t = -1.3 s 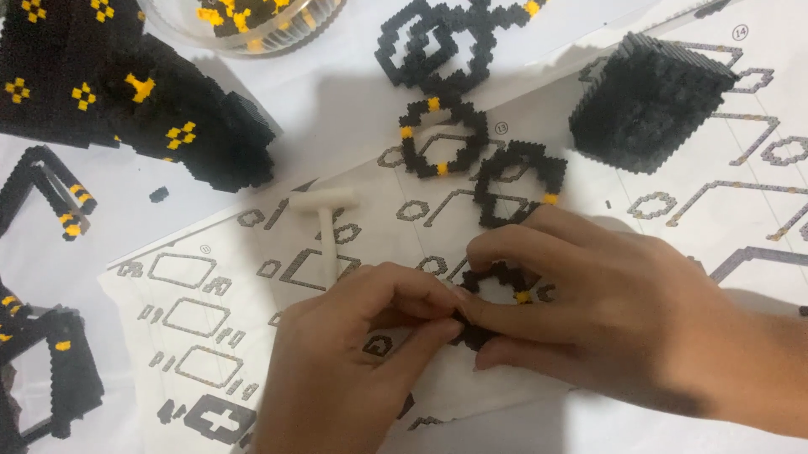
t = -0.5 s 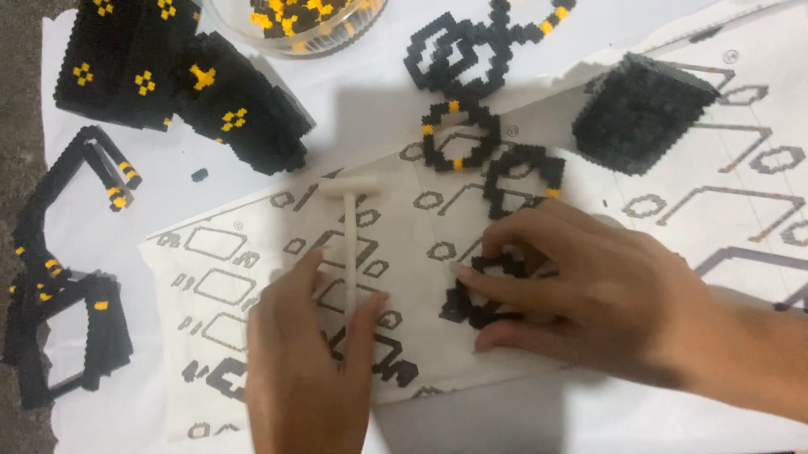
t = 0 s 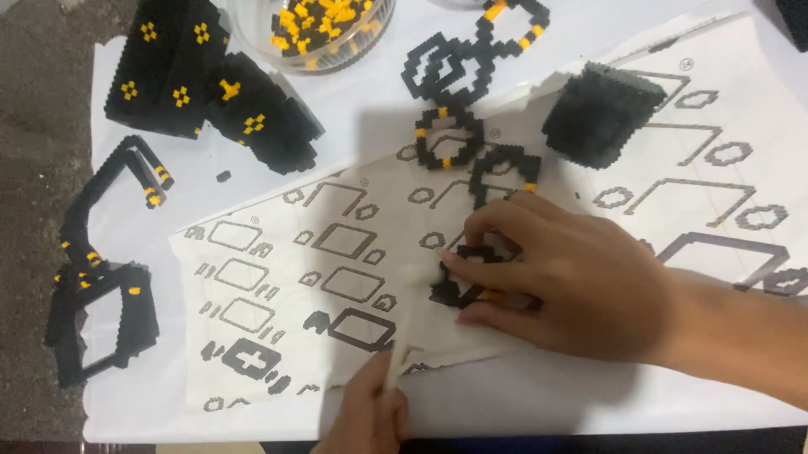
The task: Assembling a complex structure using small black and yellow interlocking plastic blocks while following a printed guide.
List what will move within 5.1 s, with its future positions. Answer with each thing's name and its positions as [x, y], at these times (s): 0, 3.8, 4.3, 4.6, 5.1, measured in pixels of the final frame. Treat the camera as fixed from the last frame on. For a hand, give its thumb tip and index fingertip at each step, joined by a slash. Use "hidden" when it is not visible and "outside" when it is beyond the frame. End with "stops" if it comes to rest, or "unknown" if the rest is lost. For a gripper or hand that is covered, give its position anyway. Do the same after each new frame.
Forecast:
small white plastic hammer: [404, 322] hidden hidden hidden [425, 310]
right hand: [466, 316]/[454, 266] [476, 318]/[449, 261] [476, 316]/[452, 262] [474, 316]/[449, 260] [478, 320]/[453, 224]

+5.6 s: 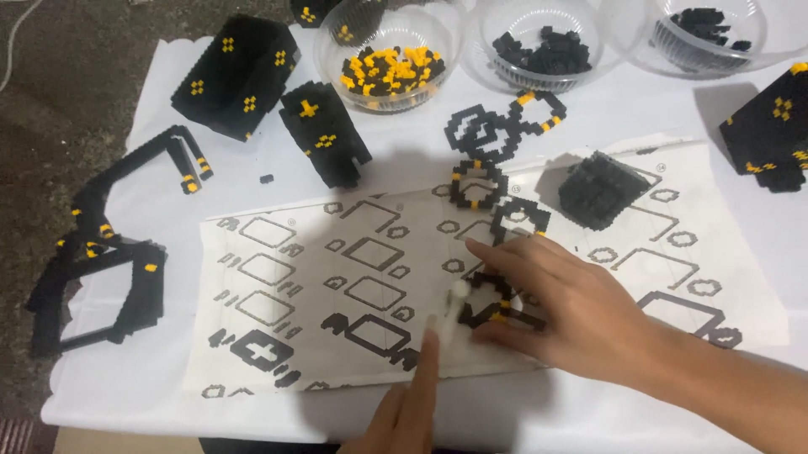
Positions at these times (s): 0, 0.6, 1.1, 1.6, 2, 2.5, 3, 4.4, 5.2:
small white plastic hammer: [452, 315] [499, 301] [483, 300] [368, 268] stops
black block ring with two adjacent yellow bands: [487, 303] [482, 300] [484, 297] [480, 299] [522, 222] [534, 202] [534, 191] [464, 149] [452, 140]
plain black block cube: [601, 190] [601, 190] [601, 190] [601, 190] [601, 190] [601, 190] [601, 190] [612, 116] [607, 109]
left hand: [398, 396]/[433, 336] [412, 398]/[470, 314] [425, 373]/[452, 307] [428, 318]/[426, 259] [513, 224]/[519, 180] [512, 212]/[512, 169] [504, 227]/[503, 156] [437, 167]/[437, 121] [428, 159]/[424, 115]
right hand: [482, 338]/[476, 243] [491, 323]/[482, 216] [483, 332]/[482, 227] [494, 317]/[486, 210] [553, 247]/[545, 156] [577, 230]/[554, 160] [589, 196]/[586, 145] [584, 155]/[619, 78] [590, 246]/[575, 236]

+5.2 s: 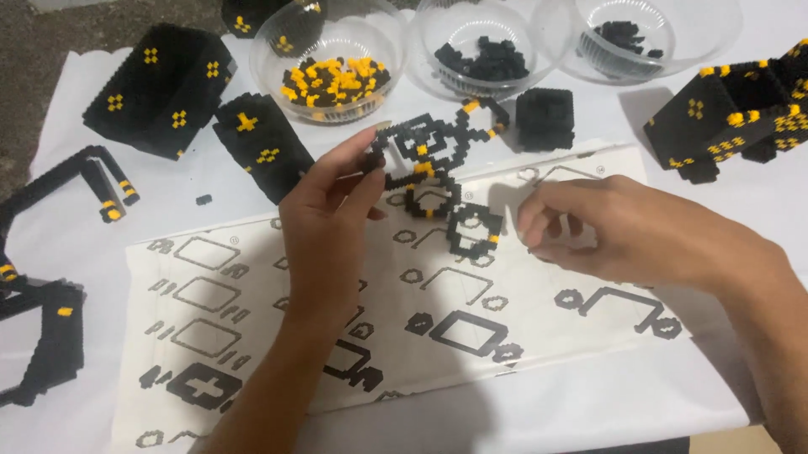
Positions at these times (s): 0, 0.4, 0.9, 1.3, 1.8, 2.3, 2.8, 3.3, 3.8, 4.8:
black block ring with two adjacent yellow bands: [401, 155] [402, 157] [451, 192] [442, 192] [463, 163] [470, 179] [478, 185] [455, 258] [453, 282] [453, 282]
black block ring with one yellow spot: [473, 231] [473, 231] [473, 231] [473, 231] [489, 224] [513, 205] [509, 198] [547, 192] [515, 215] [474, 174]
left hand: [379, 176]/[371, 130] [380, 177]/[375, 133] [431, 210]/[436, 161] [425, 209]/[434, 163] [450, 184]/[445, 133] [444, 193]/[452, 142] [451, 200]/[463, 143] [452, 247]/[468, 232] [495, 272]/[490, 178] [465, 210]/[449, 132]
right hand: [545, 253]/[530, 244] [561, 285]/[546, 281] [532, 222]/[529, 259] [477, 260]/[473, 192] [490, 233]/[483, 189] [525, 183]/[500, 169] [528, 169]/[499, 171] [557, 144]/[528, 155] [521, 186]/[502, 167] [544, 172]/[574, 95]

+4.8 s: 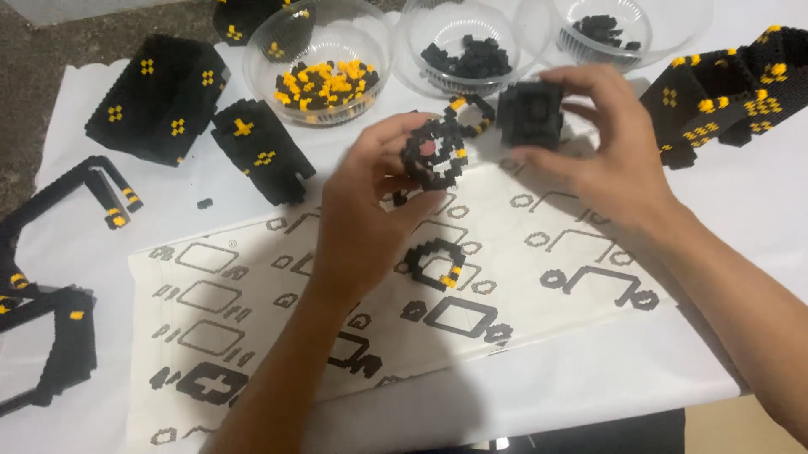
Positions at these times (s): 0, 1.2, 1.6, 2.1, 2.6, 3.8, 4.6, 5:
black block ring with one yellow spot: [434, 155] [462, 193] [466, 193] [467, 190] [443, 154] [448, 159] [455, 166] [450, 159]
plain black block cube: [530, 115] [486, 206] [484, 205] [485, 204] [478, 202] stops
left hand: [443, 196]/[424, 124] [467, 228]/[463, 161] [477, 227]/[464, 164] [479, 224]/[459, 158] [458, 199]/[437, 123] [450, 207]/[440, 130] [449, 217]/[436, 153] [453, 213]/[434, 155]
right hand: [518, 160]/[541, 87] [479, 252]/[471, 176] [476, 249]/[468, 177] [475, 249]/[468, 175] [477, 252]/[469, 179] [479, 253]/[466, 178] stops

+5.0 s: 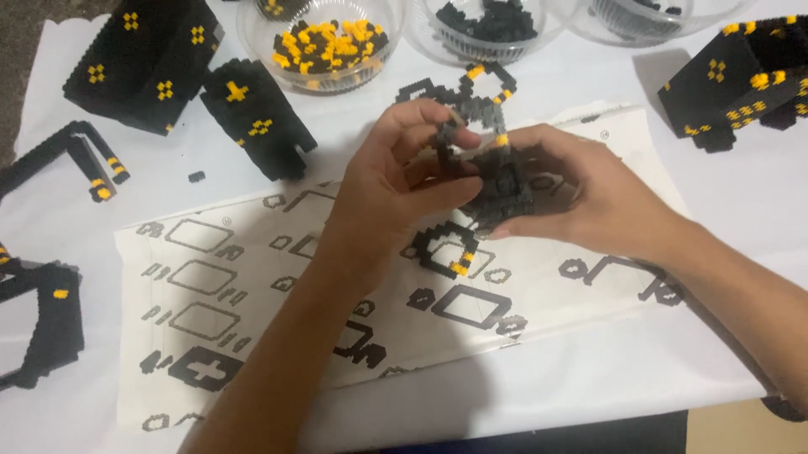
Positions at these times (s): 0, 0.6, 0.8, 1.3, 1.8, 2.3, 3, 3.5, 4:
black block ring with two adjacent yellow bands: [446, 250] [446, 250] [446, 250] [446, 250] [446, 250] [444, 231] [457, 145] [462, 133] [452, 124]
black block ring with one yellow spot: [472, 132] [492, 160] [496, 153] [458, 117] [410, 150] [376, 174] hidden hidden hidden
plain black block cube: [501, 188] [502, 195] [502, 195] [502, 195] [496, 174] [495, 170] [491, 184] stops
left hand: [472, 195]/[453, 127] [487, 191]/[489, 142] [491, 186]/[493, 148] [450, 185]/[438, 115] [427, 265]/[448, 201] [435, 249]/[443, 229] [451, 199]/[459, 148] [453, 182]/[452, 126] [445, 171]/[442, 119]
right hand: [496, 245]/[485, 157] [518, 168]/[523, 171] [522, 170]/[528, 169] [515, 204]/[516, 111] [489, 220]/[487, 139] [490, 218]/[489, 139] [486, 232]/[484, 146] [484, 235]/[483, 153] [484, 236]/[491, 163]

